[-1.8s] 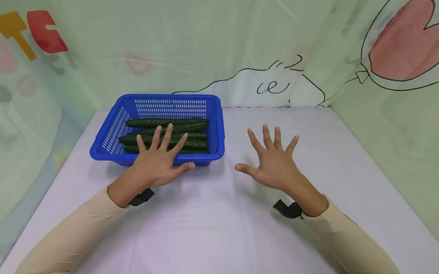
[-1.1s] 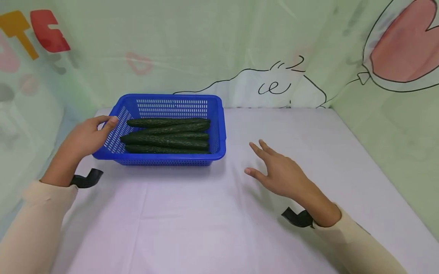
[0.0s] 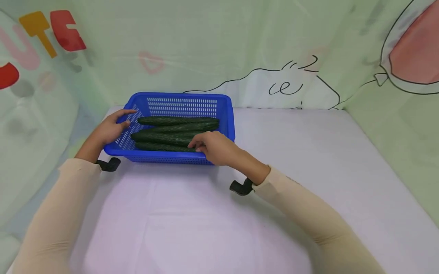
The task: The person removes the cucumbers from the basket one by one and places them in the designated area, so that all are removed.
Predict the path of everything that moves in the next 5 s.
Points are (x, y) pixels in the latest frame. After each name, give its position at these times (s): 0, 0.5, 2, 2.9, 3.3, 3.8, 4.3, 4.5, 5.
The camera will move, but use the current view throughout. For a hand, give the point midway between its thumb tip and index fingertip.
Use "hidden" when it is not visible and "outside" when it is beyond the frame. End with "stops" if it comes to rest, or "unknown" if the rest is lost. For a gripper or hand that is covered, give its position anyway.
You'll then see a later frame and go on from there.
right hand: (203, 149) (191, 148) (196, 153) (192, 154) (193, 154) (193, 153) (191, 152) stops

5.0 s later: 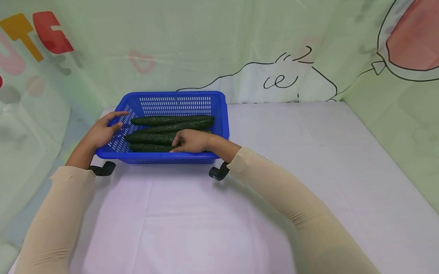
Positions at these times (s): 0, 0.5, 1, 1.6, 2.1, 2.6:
dark green cucumber: (168, 148) (168, 147) (168, 145) (168, 143) (165, 137) (176, 131)
right hand: (182, 149) (180, 146) (181, 146) (179, 144) (177, 138) (191, 126)

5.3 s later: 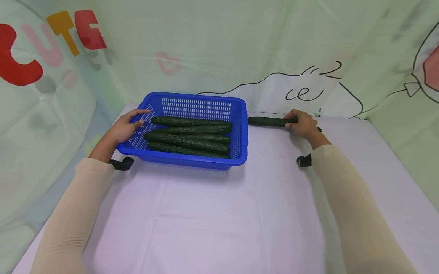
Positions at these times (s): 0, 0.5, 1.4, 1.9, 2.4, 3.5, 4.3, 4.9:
right hand: (296, 121) (296, 123) (292, 124) (286, 119) (236, 131) (212, 147) stops

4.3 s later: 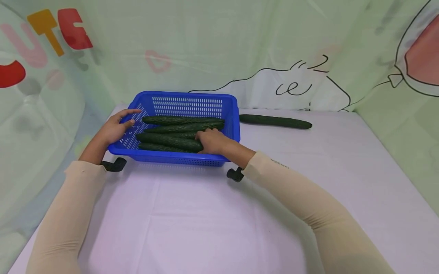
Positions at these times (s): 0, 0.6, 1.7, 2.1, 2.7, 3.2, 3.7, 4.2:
thick dark green cucumber: (179, 142) (180, 143) (181, 140) (182, 138) (182, 135) (182, 129) (185, 122) (210, 115)
right hand: (206, 146) (205, 146) (199, 140) (203, 135) (206, 129) (207, 125) (210, 123) (235, 122)

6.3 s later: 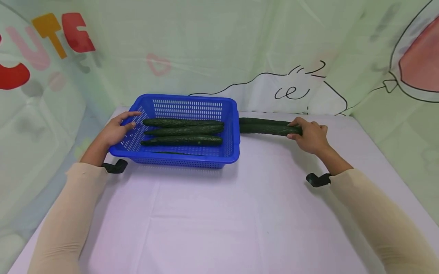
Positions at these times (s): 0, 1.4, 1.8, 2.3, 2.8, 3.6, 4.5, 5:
right hand: (298, 129) (293, 128) (294, 129) (294, 130) (295, 125) (226, 147) (205, 153) (208, 158)

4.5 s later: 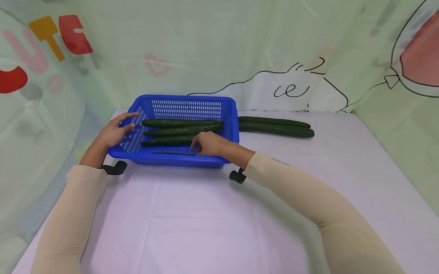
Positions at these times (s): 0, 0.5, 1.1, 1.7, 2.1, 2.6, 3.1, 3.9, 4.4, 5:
slightly curved dark green cucumber: (181, 154) (181, 154) (182, 154) (182, 153) (183, 151) (183, 149) (184, 149) (183, 144) (186, 138) (182, 133)
right hand: (204, 153) (207, 157) (207, 157) (206, 154) (203, 152) (200, 149) (196, 150) (198, 142) (202, 134) (203, 129)

